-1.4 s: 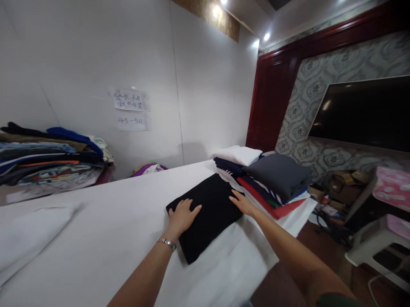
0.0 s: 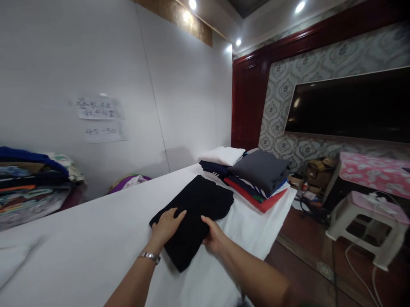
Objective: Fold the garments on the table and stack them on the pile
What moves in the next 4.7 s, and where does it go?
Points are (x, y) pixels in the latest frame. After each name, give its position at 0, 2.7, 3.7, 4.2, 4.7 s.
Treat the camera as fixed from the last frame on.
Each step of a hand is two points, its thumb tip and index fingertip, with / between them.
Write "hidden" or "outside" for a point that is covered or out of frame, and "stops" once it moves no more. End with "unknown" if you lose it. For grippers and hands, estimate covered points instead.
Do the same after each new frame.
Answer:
folded black garment: (193, 218) (227, 148) stops
white jacket with blue denim panel: (12, 261) (12, 261) (12, 261) hidden outside
left hand: (183, 210)/(176, 208) (158, 253)/(160, 250) outside outside unknown
right hand: (201, 216)/(198, 217) (213, 159)/(211, 155) (185, 252)/(179, 248) (186, 253)/(179, 248) (185, 245)/(181, 236)

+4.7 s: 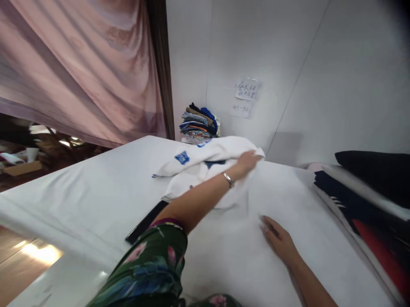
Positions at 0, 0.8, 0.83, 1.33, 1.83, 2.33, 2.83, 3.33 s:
white jacket with blue denim panel: (181, 187) (244, 201) (244, 201) (253, 202) (257, 224) (255, 232) (248, 233) (244, 232)
right hand: (266, 228)/(264, 218) (301, 216)/(288, 207) (302, 216)/(288, 208) (319, 223)/(318, 221) (300, 225)/(311, 216) (316, 230)/(318, 217) (371, 263)/(367, 248) (319, 227)/(321, 223)

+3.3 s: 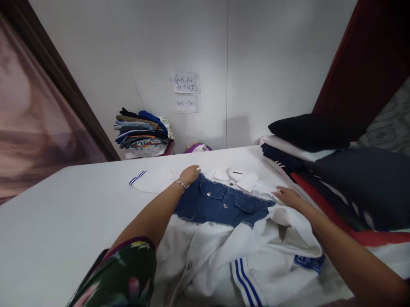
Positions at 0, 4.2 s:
white jacket with blue denim panel: (221, 229) (211, 212)
right hand: (274, 192)/(275, 188) (310, 214)/(313, 199)

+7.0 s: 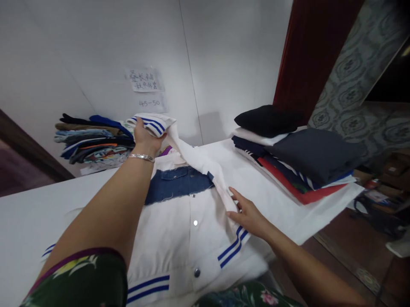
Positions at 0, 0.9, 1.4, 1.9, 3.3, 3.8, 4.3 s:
white jacket with blue denim panel: (186, 209) (184, 212) (188, 212) (187, 211) (178, 214) stops
left hand: (138, 117)/(151, 114) (170, 171)/(174, 177) (194, 169)/(195, 169) (188, 172)/(184, 170) (202, 198)/(203, 192) (142, 185)/(143, 176) (131, 172)/(133, 172)
right hand: (228, 213)/(229, 188) (211, 238)/(206, 226) (209, 249)/(202, 235) (208, 253)/(200, 240) (204, 214)/(203, 198) (204, 221)/(204, 207) (203, 220)/(204, 207)

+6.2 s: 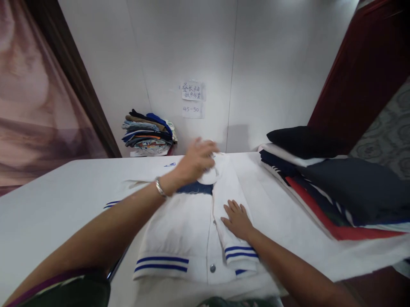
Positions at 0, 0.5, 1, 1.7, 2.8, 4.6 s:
left hand: (209, 163)/(211, 171) (245, 256)/(249, 222) (239, 254)/(247, 246) (241, 265)/(247, 246) (214, 199)/(217, 196) (212, 167)/(208, 165)

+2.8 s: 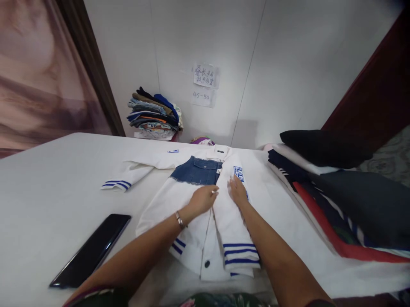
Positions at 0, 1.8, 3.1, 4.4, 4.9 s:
white jacket with blue denim panel: (205, 205) (205, 205) (196, 206) (203, 213) (200, 214)
left hand: (217, 195)/(219, 192) (217, 161)/(213, 158) (122, 158)/(120, 156) (171, 202)/(169, 190) (174, 211)/(178, 201)
right hand: (231, 181)/(233, 176) (225, 187)/(226, 182) (226, 188)/(227, 183) (228, 181)/(227, 178) (263, 110)/(263, 103)

